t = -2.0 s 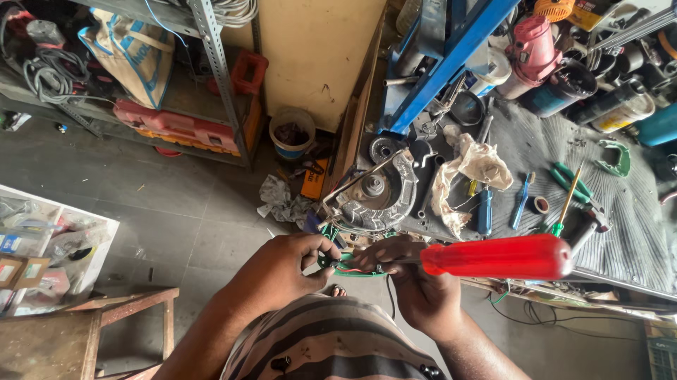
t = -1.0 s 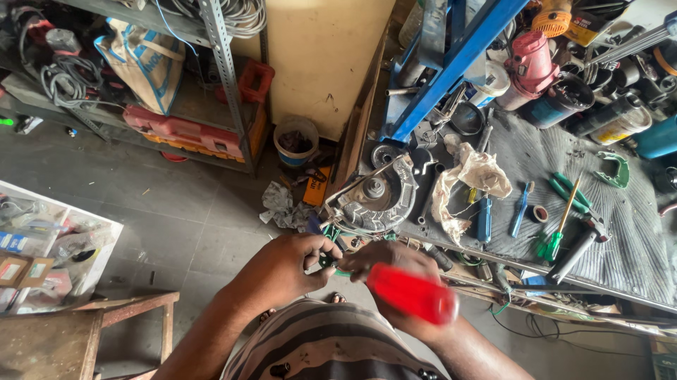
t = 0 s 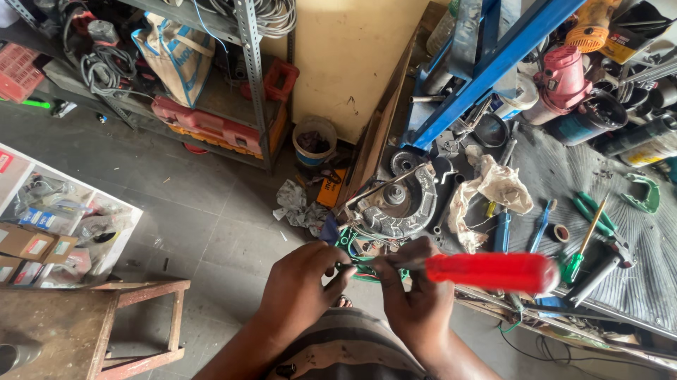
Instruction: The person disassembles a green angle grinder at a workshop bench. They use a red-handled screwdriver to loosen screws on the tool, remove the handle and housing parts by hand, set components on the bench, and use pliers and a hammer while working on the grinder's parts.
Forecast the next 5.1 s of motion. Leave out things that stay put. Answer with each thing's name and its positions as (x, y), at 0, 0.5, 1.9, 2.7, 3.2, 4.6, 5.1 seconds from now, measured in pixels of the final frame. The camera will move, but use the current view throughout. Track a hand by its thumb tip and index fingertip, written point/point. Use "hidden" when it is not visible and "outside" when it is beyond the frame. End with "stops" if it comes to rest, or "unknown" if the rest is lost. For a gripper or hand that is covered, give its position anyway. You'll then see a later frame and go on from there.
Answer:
red-handled screwdriver: (450, 269) (443, 255) (441, 272) (445, 252) (452, 223) (416, 269) (397, 270)
green grinder with metal guard: (389, 215) (390, 215) (390, 215) (389, 214) (389, 214) (444, 212) (444, 212)
left hand: (351, 271)/(343, 262) (342, 275)/(343, 263) (346, 274)/(343, 266) (339, 272)/(345, 261) (342, 271)/(341, 259) (473, 290)/(441, 253) (402, 286)/(404, 265)
right hand: (378, 263)/(392, 256) (390, 266)/(382, 260) (379, 271)/(371, 262) (376, 259)/(378, 255) (373, 259)/(377, 254) unknown

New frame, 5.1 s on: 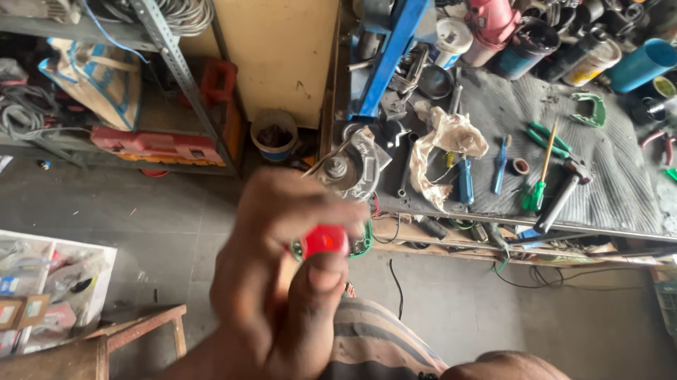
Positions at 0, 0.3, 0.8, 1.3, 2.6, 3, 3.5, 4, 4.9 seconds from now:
red-handled screwdriver: (325, 243) (297, 272) (334, 229) (359, 188) (294, 223) (357, 230) (368, 221) (377, 194) (379, 200)
green grinder with metal guard: (344, 185) (344, 185) (339, 233) (363, 169) (333, 186) (332, 185) (329, 186) stops
left hand: (321, 259)/(339, 236) (318, 264)/(336, 260) (386, 182)/(390, 211) (360, 233)/(365, 247) (246, 336)/(243, 343) outside outside (297, 350)/(251, 348) (308, 335)/(256, 324)

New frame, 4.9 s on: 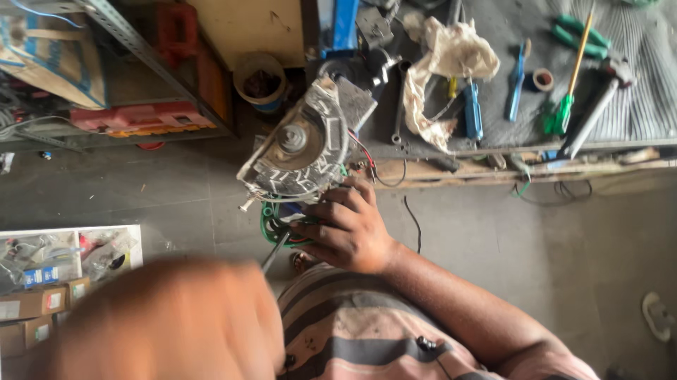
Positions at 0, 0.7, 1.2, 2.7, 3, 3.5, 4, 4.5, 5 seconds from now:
red-handled screwdriver: (264, 265) (264, 287) (390, 187) (515, 38) stops
green grinder with metal guard: (299, 160) (299, 165) (344, 172) (332, 162) (324, 167) (318, 172) (320, 172) (320, 173) (326, 173)
left hand: outside/(196, 371) outside/(229, 370) (363, 257)/(328, 209) (297, 257)/(285, 209) (289, 247)/(285, 198) (278, 244)/(273, 213) (251, 228)/(271, 222) (266, 259)/(282, 225) (273, 270)/(295, 232)
right hand: (303, 246)/(295, 227) (309, 261)/(302, 234) (401, 207)/(397, 205) (312, 241)/(308, 233) (304, 243)/(302, 227) (293, 251)/(293, 237) (306, 254)/(293, 239) (333, 260)/(317, 240) (325, 272)/(321, 240)

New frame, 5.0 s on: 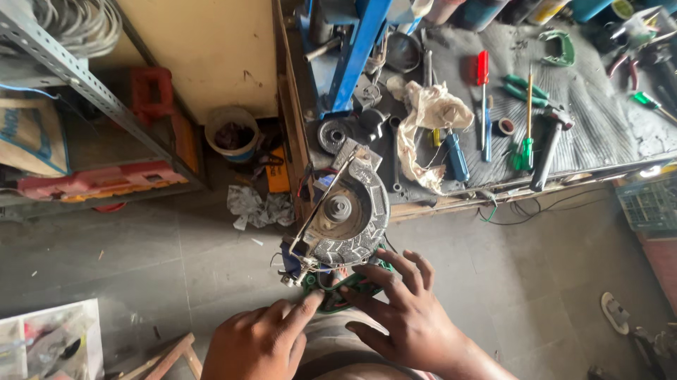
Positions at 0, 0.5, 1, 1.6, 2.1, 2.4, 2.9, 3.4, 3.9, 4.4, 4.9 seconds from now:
green grinder with metal guard: (341, 225) (342, 223) (344, 223) (350, 215) (351, 218) (351, 222) (350, 220) (356, 220) (351, 221) (350, 220) (344, 221)
left hand: (296, 332)/(316, 289) (333, 332)/(339, 299) (332, 346)/(331, 316) (330, 330)/(320, 304) (343, 323)/(328, 294) (342, 326)/(331, 292) (331, 322)/(323, 294) (364, 322)/(356, 304) (383, 310)/(377, 293) (383, 313)/(370, 284) (375, 317)/(356, 286)
right hand: (355, 327)/(349, 295) (376, 336)/(379, 306) (369, 325)/(364, 300) (380, 302)/(364, 289) (381, 294)/(363, 280) (379, 294)/(364, 280) (384, 296)/(371, 283) (408, 273)/(401, 256) (394, 275)/(382, 263) (385, 300)/(372, 300) (378, 305)/(367, 305)

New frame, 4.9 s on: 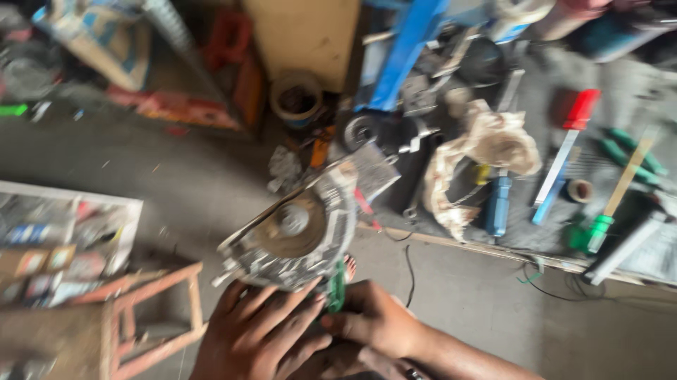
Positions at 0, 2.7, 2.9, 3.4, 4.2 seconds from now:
green plastic handle cover: hidden hidden hidden (387, 337) (299, 364)
left hand: (315, 339)/(310, 299) (226, 336)/(234, 334) (252, 320)/(254, 315) (313, 341)/(315, 326) (294, 347)/(289, 309)

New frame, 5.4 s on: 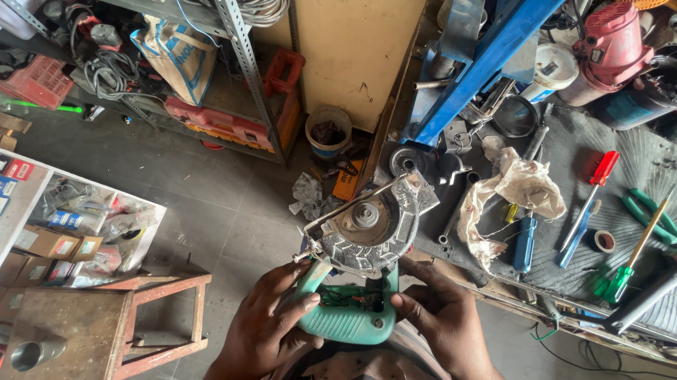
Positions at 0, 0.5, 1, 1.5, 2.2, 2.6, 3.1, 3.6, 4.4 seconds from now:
green plastic handle cover: (347, 315) (345, 315) (336, 314) (329, 318) (338, 315) (333, 327) (331, 331) (347, 331) (353, 320)
left hand: (328, 342)/(314, 295) (319, 314)/(307, 268) (321, 265)/(306, 255) (318, 268)/(304, 261) (323, 270)/(305, 259) (315, 277)/(301, 253) (313, 290)/(305, 265) (303, 306)/(294, 274) (342, 316)/(306, 257)
right hand: (397, 300)/(401, 266) (393, 303)/(398, 266) (384, 292)/(396, 272) (362, 371)/(362, 317) (379, 337)/(386, 286) (401, 315)/(418, 287) (375, 339)/(374, 320) (384, 339)/(405, 270) (398, 323)/(402, 281)

